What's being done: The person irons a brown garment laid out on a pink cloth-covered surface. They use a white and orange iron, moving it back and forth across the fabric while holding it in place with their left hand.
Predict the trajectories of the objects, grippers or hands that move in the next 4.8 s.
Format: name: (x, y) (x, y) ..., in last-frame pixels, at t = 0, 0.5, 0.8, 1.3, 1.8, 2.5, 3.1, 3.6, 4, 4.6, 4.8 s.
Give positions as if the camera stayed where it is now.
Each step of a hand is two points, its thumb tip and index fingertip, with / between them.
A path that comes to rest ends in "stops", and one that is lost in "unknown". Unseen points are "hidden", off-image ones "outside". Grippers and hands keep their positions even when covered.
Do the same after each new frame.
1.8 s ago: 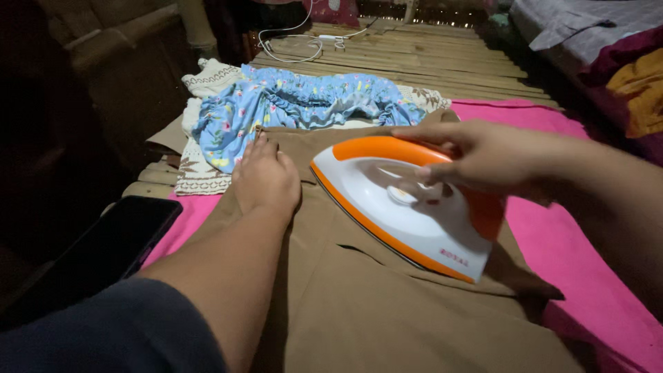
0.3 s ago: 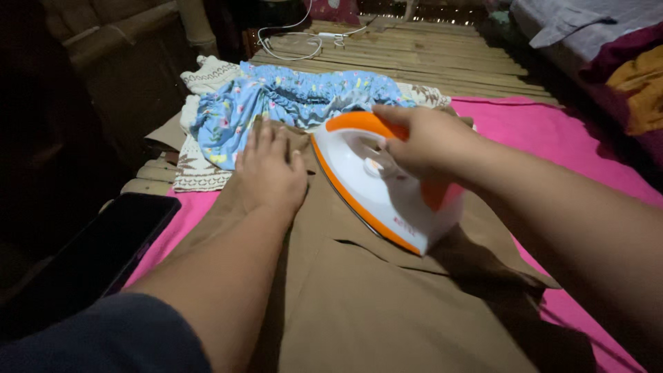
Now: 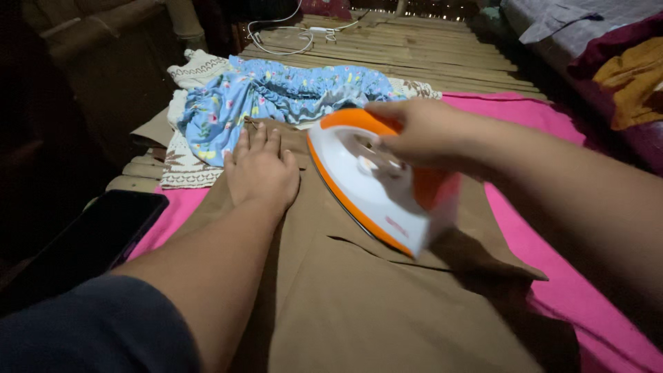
white and orange iron: (383, 181) (380, 188) (371, 172) (387, 193) (398, 214) (395, 207) (380, 185) (379, 185) (428, 239) (410, 203) (423, 228)
right hand: (376, 146)/(370, 109) (372, 152)/(369, 112) (357, 130)/(357, 100) (376, 157)/(371, 122) (389, 182)/(385, 135) (379, 172)/(380, 136) (371, 151)/(373, 116) (363, 144)/(365, 111) (410, 191)/(398, 153) (397, 170)/(386, 128) (408, 194)/(400, 142)

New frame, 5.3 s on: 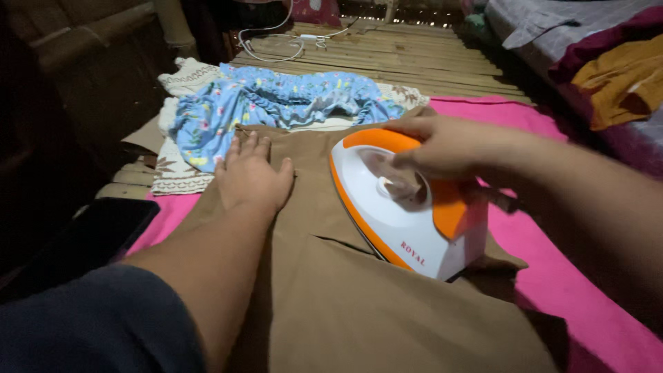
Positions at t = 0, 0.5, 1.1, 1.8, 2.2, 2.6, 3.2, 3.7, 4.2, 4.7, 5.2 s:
white and orange iron: (409, 204) (376, 222) (405, 233) (438, 223) (447, 228) (405, 183) (434, 176) (406, 193) (349, 191) (346, 199) (378, 240)
left hand: (286, 162)/(262, 137) (286, 164)/(263, 138) (287, 164)/(263, 138) (285, 165)/(262, 139) (287, 165)/(263, 139) (285, 164)/(262, 139) (286, 165)/(262, 140) (287, 164)/(264, 139) (266, 152)/(255, 135) (256, 156)/(247, 139) (276, 157)/(249, 138)
right hand: (390, 163)/(376, 130) (349, 166)/(355, 143) (392, 181)/(397, 141) (428, 174)/(425, 142) (424, 177)/(438, 145) (391, 138)/(398, 111) (427, 136)/(440, 104) (394, 137)/(397, 105) (325, 146)/(328, 119) (327, 150)/(323, 124) (352, 191)/(362, 148)

